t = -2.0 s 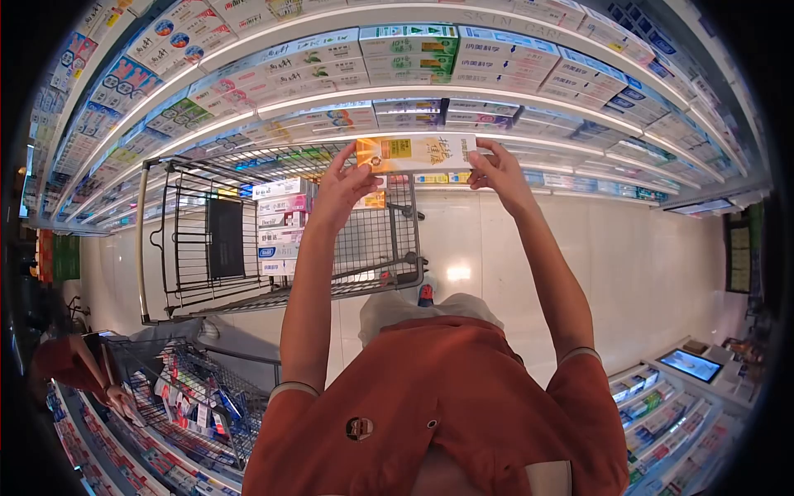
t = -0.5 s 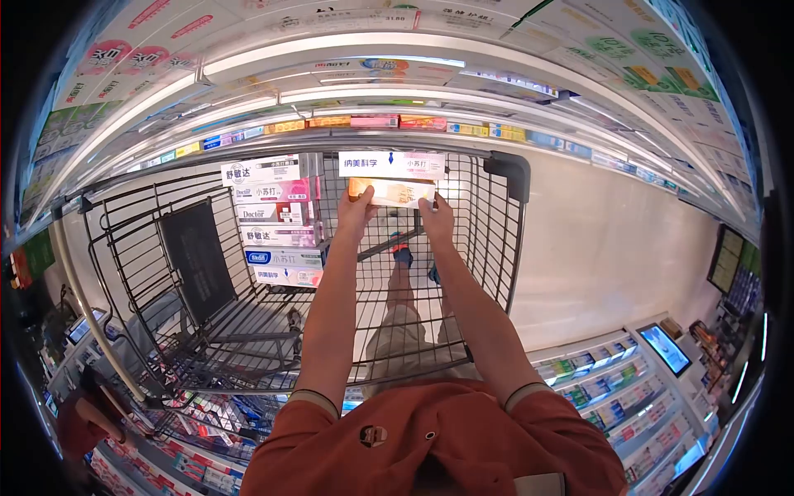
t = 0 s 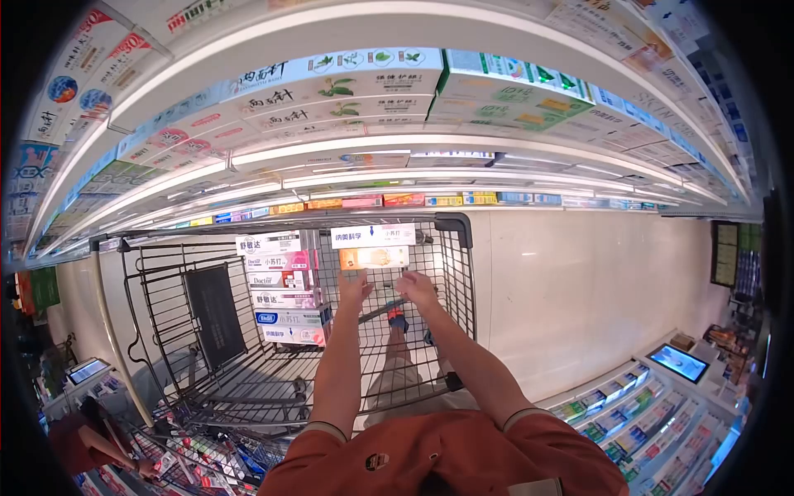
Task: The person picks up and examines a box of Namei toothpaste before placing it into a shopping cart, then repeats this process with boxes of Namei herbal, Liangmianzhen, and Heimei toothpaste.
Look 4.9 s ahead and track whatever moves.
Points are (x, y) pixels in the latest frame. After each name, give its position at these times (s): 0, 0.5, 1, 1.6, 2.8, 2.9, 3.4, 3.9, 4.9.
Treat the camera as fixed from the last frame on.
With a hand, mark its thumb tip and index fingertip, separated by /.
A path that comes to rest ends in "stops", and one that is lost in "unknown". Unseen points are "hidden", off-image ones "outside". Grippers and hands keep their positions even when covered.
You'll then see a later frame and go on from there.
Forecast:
white toothpaste box with green cup design: hidden hidden hidden hidden (542, 281) (541, 291) (547, 331) (547, 339) (521, 331)
left hand: (365, 271)/(343, 270) (391, 318)/(375, 308) (388, 340)/(374, 326) (388, 339)/(379, 321) (469, 349)/(469, 308) (469, 353)/(469, 314) (467, 399)/(461, 349) (471, 417)/(460, 343) (445, 355)/(445, 332)
right hand: (396, 279)/(399, 274) (502, 301)/(489, 262) unknown

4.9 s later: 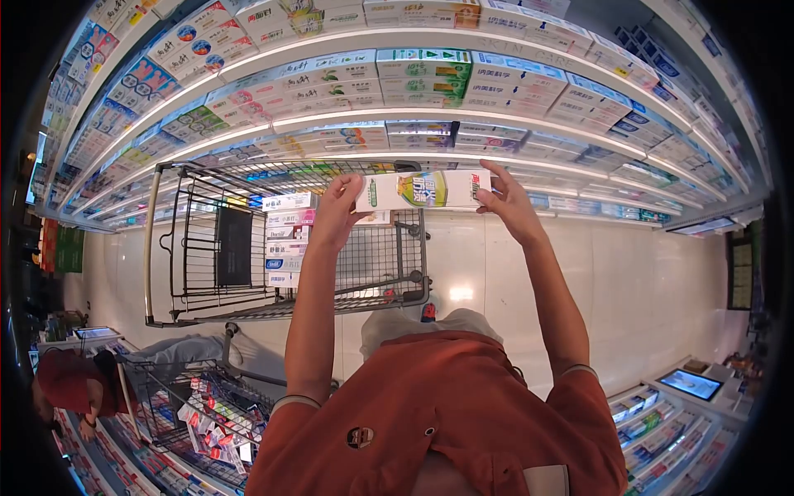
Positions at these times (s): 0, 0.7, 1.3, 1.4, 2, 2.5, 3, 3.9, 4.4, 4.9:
white toothpaste box with green cup design: (421, 190) (417, 189) (401, 192) (392, 193) (357, 242) (365, 239) stops
left hand: (356, 179)/(364, 179) (363, 190)/(367, 184) (347, 190)/(353, 193) (340, 194)/(348, 196) (331, 238)/(333, 241) (346, 236)/(345, 239) (348, 236)/(345, 239) (344, 248)/(334, 250) (337, 251)/(331, 253) (339, 256)/(335, 256)
right hand: (480, 192)/(482, 167) (480, 182)/(473, 190) (455, 183)/(452, 199) (442, 188)/(439, 194) (384, 244)/(391, 240) (389, 241)/(397, 234) (386, 234)/(395, 234) (334, 99)/(334, 78) outside (316, 0)/outside

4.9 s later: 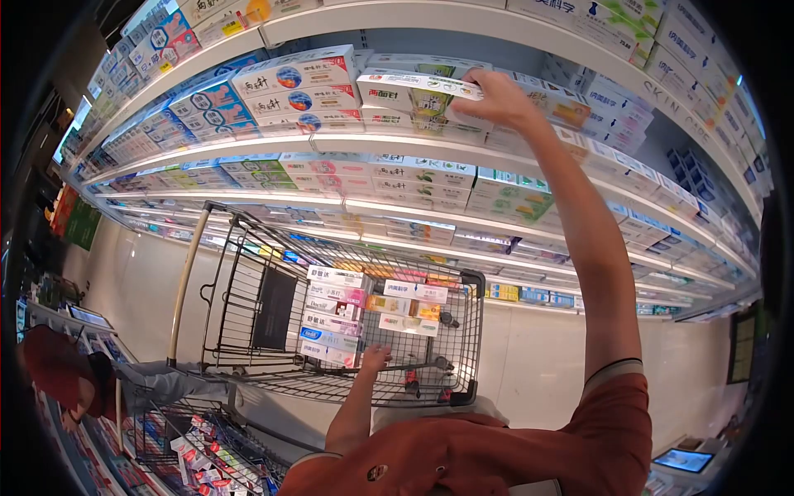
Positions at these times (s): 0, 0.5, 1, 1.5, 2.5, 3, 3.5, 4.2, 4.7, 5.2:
white toothpaste box with green cup design: (422, 93) (506, 200) (536, 286) (526, 297) (520, 320) (511, 317) (479, 313) (405, 335) (407, 324) (407, 324)
left hand: (389, 347)/(381, 344) (408, 260)/(402, 241) (480, 279)/(478, 256) (472, 284)/(475, 276) (466, 308)/(464, 290) (461, 312)/(457, 299) (429, 301)/(431, 303) (376, 324)/(377, 326) (388, 317)/(386, 321) (376, 301)/(365, 304)
right hand: (457, 107)/(467, 86) (545, 216)/(550, 186) (574, 303)/(579, 261) (572, 301)/(568, 280) (566, 314)/(557, 298) (558, 326)/(550, 306) (525, 310)/(514, 312) (433, 337)/(436, 336) (430, 330)/(435, 330) (428, 326)/(436, 324)

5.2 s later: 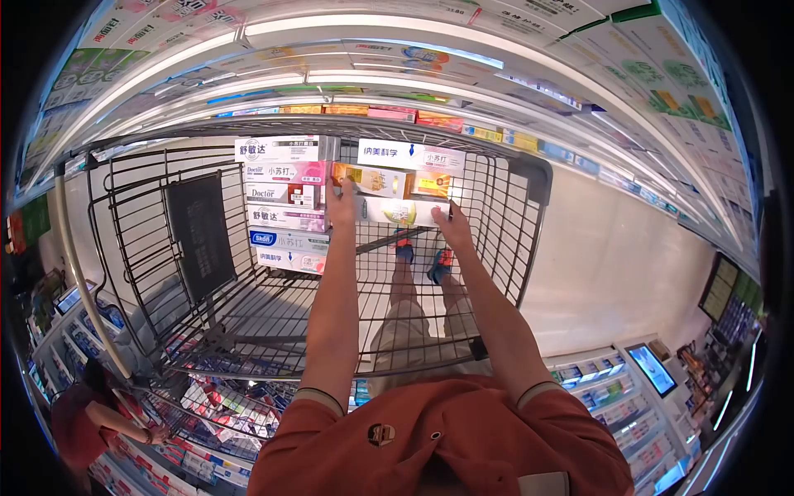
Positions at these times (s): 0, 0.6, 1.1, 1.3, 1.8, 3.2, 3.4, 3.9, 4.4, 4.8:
white toothpaste box with green cup design: (402, 212) (406, 213) (391, 209) (387, 209) (374, 209) (370, 206) stops
metal wire shopping cart: (310, 246) (310, 246) (310, 246) (310, 246) (310, 246) (310, 246) (310, 246) (310, 246) (292, 248) (280, 262)
left hand: (348, 179)/(331, 180) (380, 188)/(351, 179) (369, 190)/(343, 179) (364, 190)/(338, 175) (356, 208)/(345, 208) (380, 202)/(390, 207) (400, 220)/(402, 226) (364, 317)/(337, 295) (329, 344)/(305, 334) (311, 353)/(294, 346)
right hand: (434, 210)/(443, 202) (436, 208)/(457, 194) (413, 209)/(424, 190) (409, 208)/(423, 190) (439, 185)/(461, 184) (412, 191)/(432, 187) (421, 213)/(433, 198) (523, 286)/(523, 264) (515, 291)/(517, 277) (515, 290)/(513, 290)

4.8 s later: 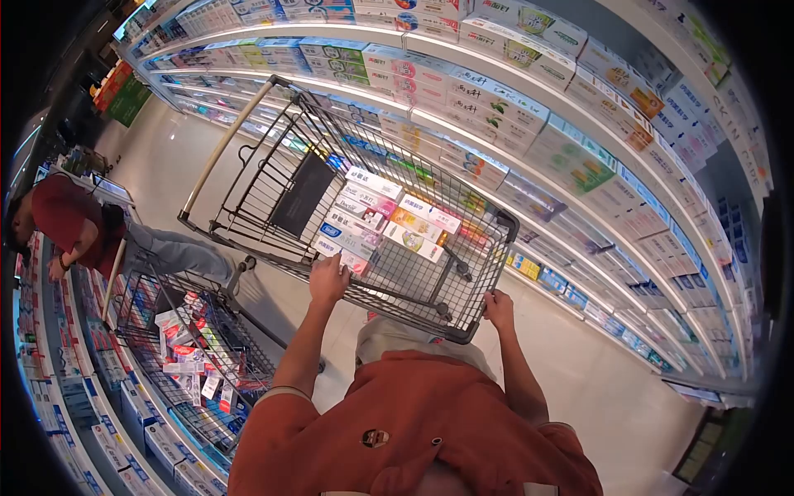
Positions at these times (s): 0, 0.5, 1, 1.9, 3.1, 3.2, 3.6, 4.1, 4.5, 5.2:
white toothpaste box with blue-orange circle: (450, 6) (450, 6) (450, 6) (450, 6) (450, 6) (450, 6) (455, 11) (460, 15) (472, 21) (453, 81)
metal wire shopping cart: (357, 221) (354, 204) (351, 203) (322, 193) (318, 179) (317, 178) stops
left hand: (345, 268)/(339, 258) (344, 256)/(339, 251) (334, 249)/(332, 243) (286, 221)/(284, 225) (287, 211)/(283, 210) (288, 210)/(284, 207) (324, 157)/(320, 150) (415, 77)/(408, 62) (436, 37)/(424, 34) (396, 76)/(400, 72)
right hand: (486, 292)/(485, 298) (479, 277)/(477, 278) (464, 266)/(464, 271) (412, 242)/(415, 248) (433, 151)/(437, 139) (468, 89)/(480, 71) (488, 28)/(512, 15) (499, 32)/(515, 28) (517, 47)/(532, 40) (505, 104)/(518, 93)

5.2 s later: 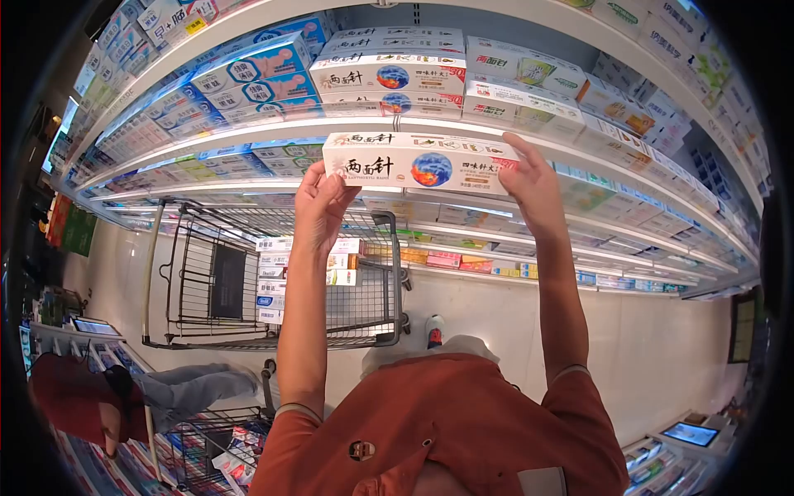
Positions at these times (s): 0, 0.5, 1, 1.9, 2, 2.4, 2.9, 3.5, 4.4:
white toothpaste box with blue-orange circle: (426, 165) (364, 203) (356, 212) (360, 224) (357, 228) (358, 236) (359, 245) (345, 262) (342, 307)
left hand: (336, 175)/(336, 159) (276, 202)/(288, 188) (272, 211)/(280, 191) (293, 235)/(296, 214) (291, 233)/(297, 221) (289, 228)/(295, 220) (289, 231)/(301, 219) (293, 253)/(299, 260) (317, 298)/(314, 308)
right hand: (501, 172)/(505, 140) (432, 224)/(446, 175) (414, 248)/(430, 188) (422, 225)/(426, 213) (419, 236)/(422, 219) (416, 235)/(418, 229) (405, 257)/(411, 238) (378, 268)/(385, 252) (362, 289)/(366, 299)

